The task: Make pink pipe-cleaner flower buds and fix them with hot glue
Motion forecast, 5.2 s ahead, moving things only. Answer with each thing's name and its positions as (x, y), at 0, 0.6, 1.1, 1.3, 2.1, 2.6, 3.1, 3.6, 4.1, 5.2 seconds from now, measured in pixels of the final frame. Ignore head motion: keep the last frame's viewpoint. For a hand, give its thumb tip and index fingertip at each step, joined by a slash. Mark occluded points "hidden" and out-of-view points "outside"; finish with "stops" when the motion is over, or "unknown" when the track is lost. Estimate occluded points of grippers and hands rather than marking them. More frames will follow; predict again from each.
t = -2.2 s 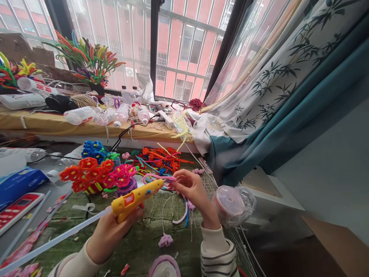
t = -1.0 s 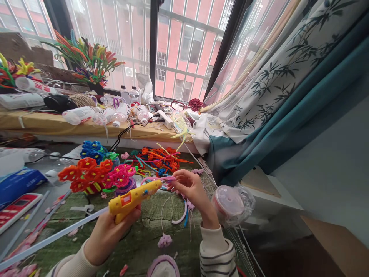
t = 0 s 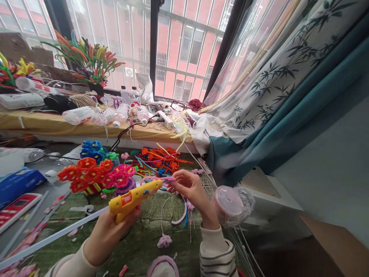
yellow hot glue gun: (131, 200) (131, 200) (132, 199) (132, 199) (131, 200) (148, 219) (150, 225) stops
pink pipe-cleaner coil with purple center: (170, 179) (170, 179) (170, 179) (170, 179) (172, 178) (176, 175) (171, 180) (172, 177) (171, 175) (172, 173)
left hand: (138, 212)/(139, 210) (137, 212)/(138, 212) (138, 211)/(138, 211) (138, 213)/(138, 211) (136, 212)/(138, 212) (136, 226)/(143, 214) (147, 201)/(152, 192) (163, 175)/(163, 179) (165, 174)/(165, 177) (170, 174)/(167, 175)
right hand: (170, 184)/(172, 182) (171, 183)/(173, 181) (171, 183)/(173, 182) (171, 184)/(172, 182) (172, 183)/(174, 181) (178, 176)/(179, 176) (171, 183)/(174, 183) (174, 180)/(175, 180) (173, 177)/(178, 179) (173, 176)/(177, 178)

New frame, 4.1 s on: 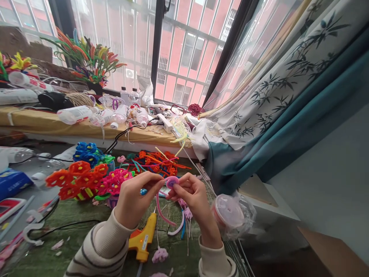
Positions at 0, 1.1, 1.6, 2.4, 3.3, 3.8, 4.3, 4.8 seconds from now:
left hand: (165, 182)/(165, 185) (171, 182)/(168, 183) (170, 183)/(168, 183) (168, 187)/(168, 190) (170, 187)/(168, 184) (169, 187)/(168, 187) (170, 189)/(168, 186) (169, 186)/(167, 182)

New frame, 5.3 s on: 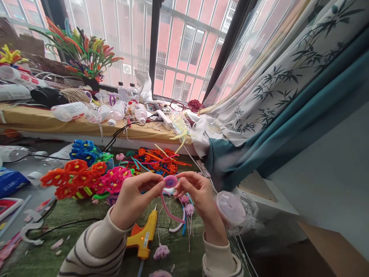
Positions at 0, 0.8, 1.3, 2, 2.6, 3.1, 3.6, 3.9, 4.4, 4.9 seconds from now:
right hand: (179, 180)/(176, 180) (176, 187)/(178, 184) (177, 191)/(178, 185) (178, 187)/(180, 186) (176, 186)/(179, 181) (179, 181)/(175, 182) (184, 179)/(181, 180) (179, 181)/(175, 179) (180, 182)/(177, 181) (186, 181)/(183, 183)

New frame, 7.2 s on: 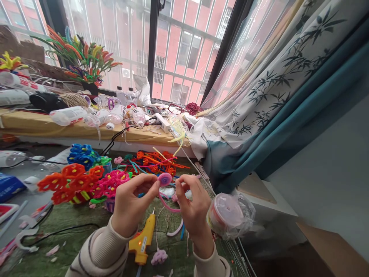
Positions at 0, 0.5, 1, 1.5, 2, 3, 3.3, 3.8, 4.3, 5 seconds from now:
yellow hot glue gun: (144, 240) (144, 240) (144, 240) (144, 240) (144, 240) (144, 240) (144, 240) (145, 237) (122, 218) (124, 219)
pink pipe-cleaner coil with purple center: (164, 180) (163, 180) (168, 185) (169, 186) (171, 191) (167, 188) (169, 189) (169, 193) (170, 191) (167, 194)
left hand: (163, 184)/(160, 183) (162, 184)/(158, 184) (165, 189)/(165, 188) (166, 189)/(165, 190) (168, 192)/(168, 194) (161, 183)/(162, 181) (136, 231)/(142, 225) (121, 249)/(141, 233) (130, 226)/(135, 232) (130, 233)/(133, 235)
right hand: (180, 184)/(177, 186) (186, 177)/(186, 191) (173, 184)/(168, 186) (172, 194)/(170, 187) (169, 194)/(170, 192) (168, 189)/(168, 189) (170, 189)/(170, 190) (173, 194)/(173, 193) (171, 192)/(172, 191) (169, 197)/(169, 194)

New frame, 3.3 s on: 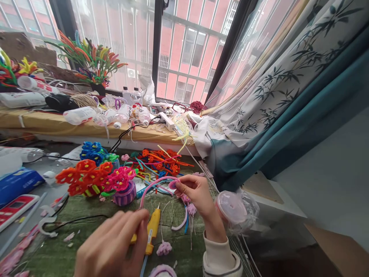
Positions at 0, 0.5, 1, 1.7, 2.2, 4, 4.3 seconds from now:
yellow hot glue gun: (151, 231) (150, 230) (129, 210) (130, 211) (128, 213) (129, 210) (130, 209)
left hand: (141, 222)/(147, 217) (128, 240)/(145, 227) (136, 218)/(140, 224) (135, 224)/(138, 227) (135, 226)/(137, 226) (136, 221)/(134, 231) (137, 223)/(136, 228)
right hand: (173, 184)/(173, 186) (176, 190)/(176, 188) (174, 187)/(175, 187) (172, 192)/(172, 189) stops

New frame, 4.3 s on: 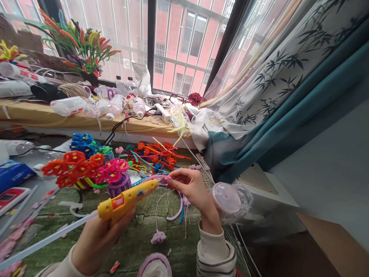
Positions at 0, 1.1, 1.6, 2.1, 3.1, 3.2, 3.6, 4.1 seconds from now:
yellow hot glue gun: (123, 201) (121, 202) (123, 202) (124, 202) (142, 219) stops
pink pipe-cleaner coil with purple center: (164, 180) (167, 179) (167, 179) (168, 178) (162, 175) (164, 172) (164, 171) (163, 169)
right hand: (165, 183)/(167, 181) (169, 181)/(171, 179) (168, 182)/(170, 179) (170, 179)/(170, 177) (160, 180)/(166, 178) (162, 178)/(168, 176) (163, 174)/(167, 174) (163, 173)/(167, 172)

